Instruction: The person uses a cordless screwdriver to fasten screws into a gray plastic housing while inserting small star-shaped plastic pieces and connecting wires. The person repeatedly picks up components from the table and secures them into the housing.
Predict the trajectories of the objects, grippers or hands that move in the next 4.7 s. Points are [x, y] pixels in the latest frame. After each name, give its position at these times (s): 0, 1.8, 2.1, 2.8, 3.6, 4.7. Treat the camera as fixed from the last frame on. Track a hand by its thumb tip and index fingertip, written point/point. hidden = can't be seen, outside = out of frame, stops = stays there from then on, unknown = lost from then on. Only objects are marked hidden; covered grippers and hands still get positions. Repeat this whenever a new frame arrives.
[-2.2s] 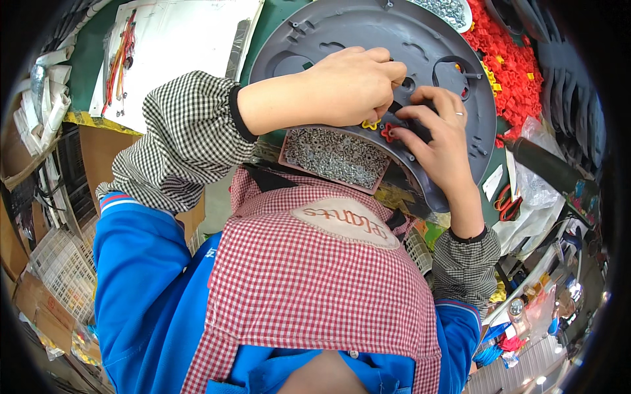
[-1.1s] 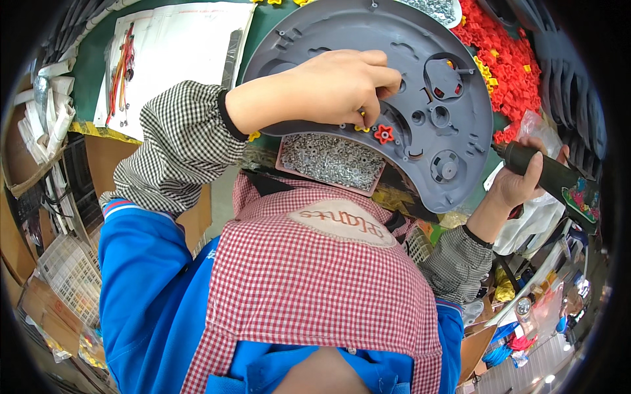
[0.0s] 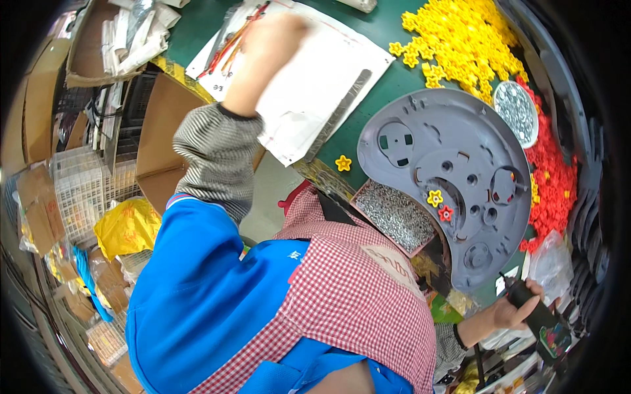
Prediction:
dark green electric screwdriver: [537, 317] [509, 334] [480, 294] [484, 303] [509, 302] [523, 303]
wire harness with orange circuit board: hidden hidden [373, 85] [391, 166] [396, 177] [434, 199]
right hand: [536, 298]/[557, 295] [488, 332]/[539, 257] [452, 273]/[505, 226] [476, 328]/[535, 268] [493, 338]/[549, 275] [498, 305]/[539, 236]

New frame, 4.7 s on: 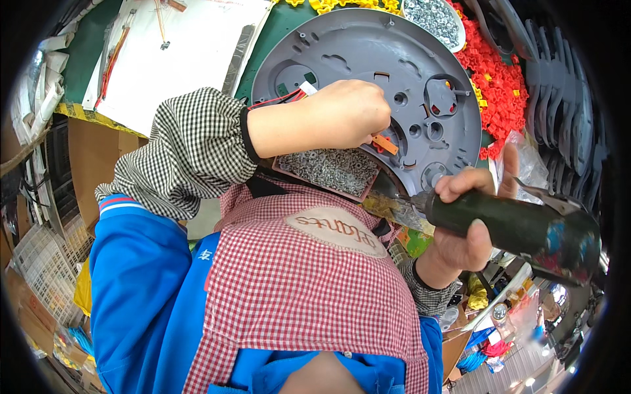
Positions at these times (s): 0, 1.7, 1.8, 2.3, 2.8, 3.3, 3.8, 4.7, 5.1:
dark green electric screwdriver: [513, 229] [496, 210] [492, 211] [458, 229] [485, 238] [481, 176] [513, 177] [552, 162] [546, 84]
wire harness with orange circuit board: [365, 133] [307, 105] [306, 104] [338, 119] [338, 119] [338, 119] [312, 112] [379, 144] [387, 146]
left hand: [362, 136]/[363, 129] [377, 144]/[383, 141] [376, 143]/[383, 140] [349, 170]/[360, 161] [351, 180]/[360, 171] [244, 121]/[245, 103] [235, 130]/[241, 114] [423, 139]/[432, 131] [445, 49]/[449, 40]
right hand: [479, 233]/[502, 141] [464, 193]/[500, 134] [454, 192]/[497, 129] [423, 242]/[466, 161] [475, 297]/[525, 173] [442, 181]/[484, 82] [507, 191]/[530, 96] [561, 169]/[568, 118] [526, 58]/[536, 37]

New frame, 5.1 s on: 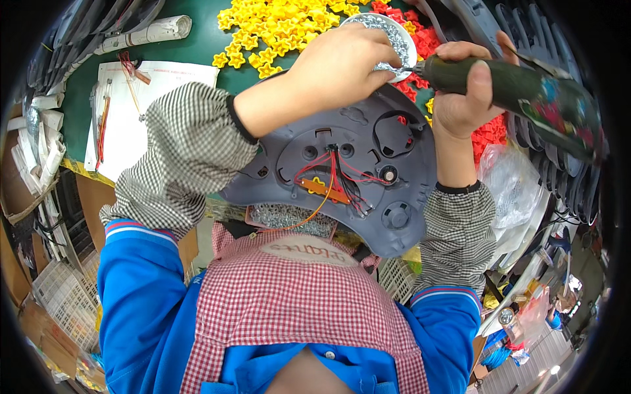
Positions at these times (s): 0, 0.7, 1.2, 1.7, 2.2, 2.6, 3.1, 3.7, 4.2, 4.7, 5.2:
dark green electric screwdriver: [513, 94] [512, 232] [492, 300] [495, 291] [495, 304] [481, 290] [465, 280] [442, 301] [442, 293] [429, 267] [511, 276]
wire harness with orange circuit board: [333, 182] [333, 182] [333, 182] [333, 182] [333, 182] [333, 182] [333, 182] [333, 182] [333, 182] [333, 182] [346, 192]
left hand: [390, 78]/[395, 66] [388, 153]/[390, 142] [379, 170]/[383, 160] [379, 174]/[382, 165] [380, 181]/[380, 171] [375, 178]/[380, 169] [380, 178]/[386, 170] [388, 196]/[397, 183] [381, 190]/[399, 175] [356, 169]/[359, 159] [367, 185]/[361, 181]
right hand: [481, 70]/[497, 33] [511, 257]/[550, 157] [483, 298]/[537, 197] [484, 304]/[538, 197] [481, 309]/[539, 203] [469, 282]/[517, 199] [449, 259]/[495, 184] [467, 304]/[521, 212] [470, 297]/[520, 201] [438, 247]/[484, 156] [519, 251]/[543, 234]

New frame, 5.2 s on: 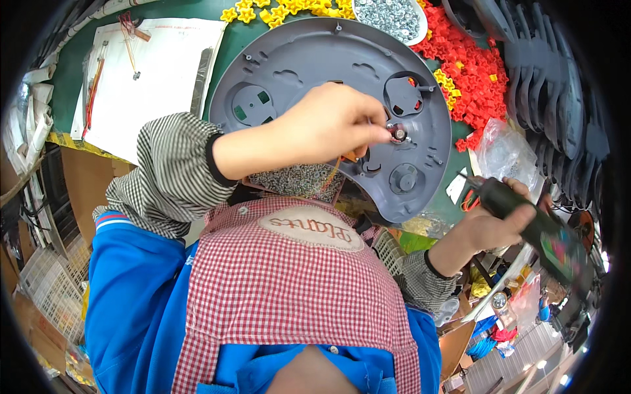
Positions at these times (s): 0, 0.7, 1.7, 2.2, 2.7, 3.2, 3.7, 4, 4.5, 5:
dark green electric screwdriver: [534, 227] [515, 192] stops
gray plastic housing: hidden hidden hidden hidden hidden hidden outside outside outside [342, 102]
wire harness with orange circuit board: [357, 150] [334, 145] [332, 139] [342, 137] [346, 138] [341, 139] [334, 131] hidden hidden hidden
left hand: [380, 142]/[373, 138] [326, 124]/[325, 112] unknown
right hand: [530, 216]/[548, 205] [344, 116]/[341, 103] [341, 111]/[335, 102] [372, 111]/[363, 99] [380, 114]/[376, 102] [387, 142]/[384, 131] [424, 125]/[430, 102] [476, 51]/[479, 39] [483, 8]/[492, 7] [392, 189]/[394, 179]

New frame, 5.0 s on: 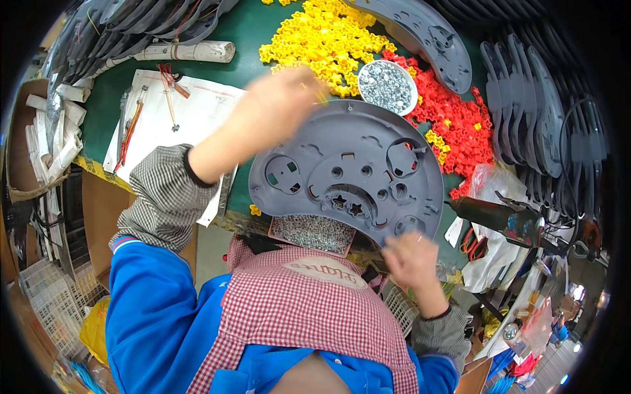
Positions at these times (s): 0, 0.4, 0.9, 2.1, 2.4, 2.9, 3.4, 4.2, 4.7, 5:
yellow plastic star: [319, 96] hidden hidden [337, 198] stops
red plastic star: hidden hidden [426, 119] [353, 204] stops
left hand: [307, 110]/[321, 98] [328, 205]/[337, 203] [332, 215]/[339, 205] [341, 195]/[342, 186] [337, 191]/[341, 187] [337, 191]/[335, 188] [338, 189]/[336, 186] [179, 119]/[177, 115] unknown
right hand: [395, 237]/[396, 229] [425, 116]/[428, 111] [420, 134]/[419, 121] [339, 241]/[338, 235] [366, 207]/[364, 200] [365, 203]/[367, 197] [365, 204]/[367, 199] [368, 207]/[370, 200] [369, 204]/[369, 198] [501, 238]/[526, 250]

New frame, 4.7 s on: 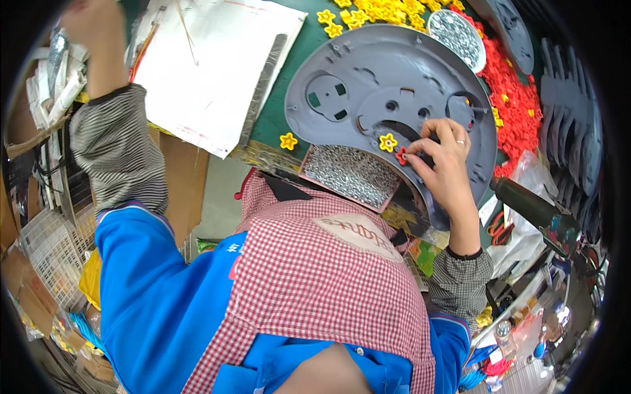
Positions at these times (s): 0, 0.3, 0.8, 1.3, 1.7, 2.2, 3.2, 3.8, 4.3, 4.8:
dark green electric screwdriver: [534, 210] [534, 210] [540, 255] [489, 224] [476, 234] [504, 242] [507, 247] [523, 234] [517, 236] [521, 240]
wire harness with orange circuit board: hidden hidden hidden [371, 55] [349, 114] [339, 124] [341, 122] [351, 91] [353, 110] [357, 108]
right hand: [416, 159]/[418, 152] [539, 234]/[556, 255] [531, 282]/[556, 204] [464, 247]/[490, 154] [452, 248]/[485, 161] [501, 281]/[528, 185] [504, 294]/[536, 190] [521, 273]/[551, 184] [511, 289]/[551, 189] [512, 267]/[545, 189]

